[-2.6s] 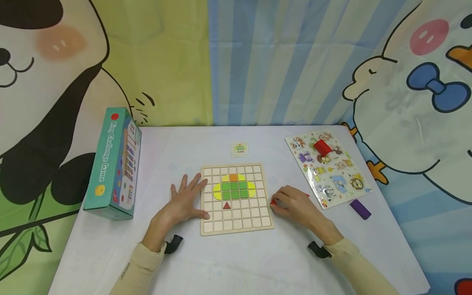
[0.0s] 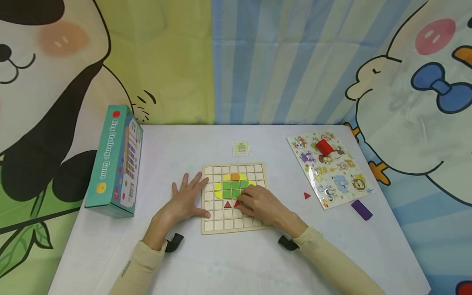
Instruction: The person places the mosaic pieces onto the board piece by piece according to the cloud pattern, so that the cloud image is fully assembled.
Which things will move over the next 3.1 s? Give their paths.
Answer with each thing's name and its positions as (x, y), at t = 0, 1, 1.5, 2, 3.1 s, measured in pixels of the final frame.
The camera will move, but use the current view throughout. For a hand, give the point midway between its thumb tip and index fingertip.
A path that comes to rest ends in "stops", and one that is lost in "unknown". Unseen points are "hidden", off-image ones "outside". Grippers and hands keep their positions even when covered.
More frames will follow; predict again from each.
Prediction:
small red triangle mosaic piece: (307, 196) (307, 195) (307, 195) (304, 196) (248, 199)
right hand: (235, 206) (294, 197) (304, 198) (303, 198) (246, 200)

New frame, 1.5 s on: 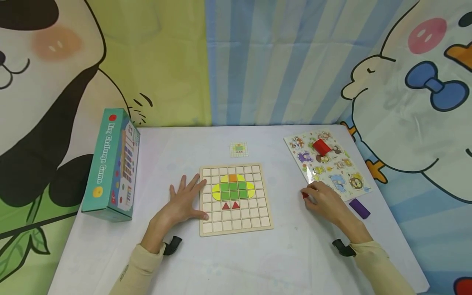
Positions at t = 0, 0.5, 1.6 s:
small red triangle mosaic piece: (305, 195) (302, 196) (246, 200)
right hand: (302, 198) (301, 198) (245, 201)

